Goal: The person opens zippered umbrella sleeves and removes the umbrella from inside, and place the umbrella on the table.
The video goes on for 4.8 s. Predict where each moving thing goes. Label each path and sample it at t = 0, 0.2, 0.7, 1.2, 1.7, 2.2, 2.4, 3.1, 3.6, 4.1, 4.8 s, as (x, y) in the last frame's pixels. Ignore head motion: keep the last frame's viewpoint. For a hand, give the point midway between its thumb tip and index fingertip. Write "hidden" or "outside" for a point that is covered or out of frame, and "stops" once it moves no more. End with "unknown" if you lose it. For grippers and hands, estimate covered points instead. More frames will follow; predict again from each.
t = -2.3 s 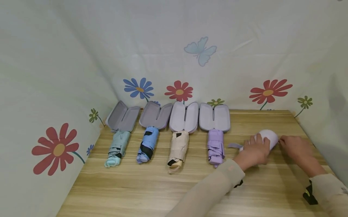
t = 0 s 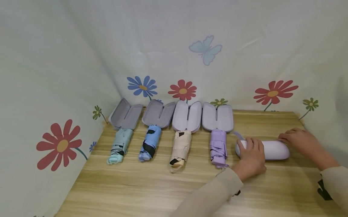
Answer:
light teal folded umbrella: hidden hidden hidden hidden hidden (273, 154) (271, 153) (272, 154) (273, 153) (272, 149) (274, 146)
left hand: (257, 153) (257, 153) (250, 148) (251, 148) (252, 149) (258, 144) (254, 141) (251, 150) (261, 159) (263, 154) (263, 150)
right hand: (274, 140) (270, 140) (248, 136) (250, 133) (281, 134) (277, 135) (274, 134) (272, 137) (273, 138) (272, 138) (269, 137)

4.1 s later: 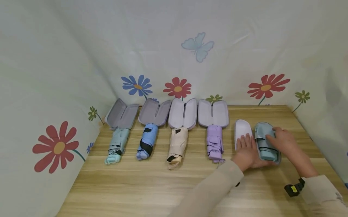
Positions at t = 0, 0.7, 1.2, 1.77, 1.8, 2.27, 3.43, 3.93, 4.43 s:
lavender zippered umbrella case: (256, 143) (256, 140) (256, 140) (256, 140) (256, 140) (256, 140) (254, 130) (253, 127) (249, 126)
light teal folded umbrella: (266, 142) (268, 140) (270, 140) (270, 140) (270, 141) hidden (290, 169) (278, 172) (271, 168)

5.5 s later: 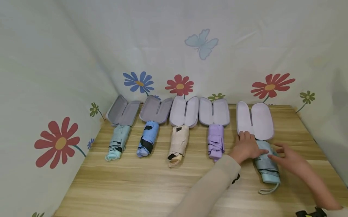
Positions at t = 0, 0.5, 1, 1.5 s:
lavender zippered umbrella case: (254, 121) (247, 115) stops
light teal folded umbrella: (266, 162) (259, 149) stops
left hand: (254, 142) (247, 132) (246, 130) (252, 134)

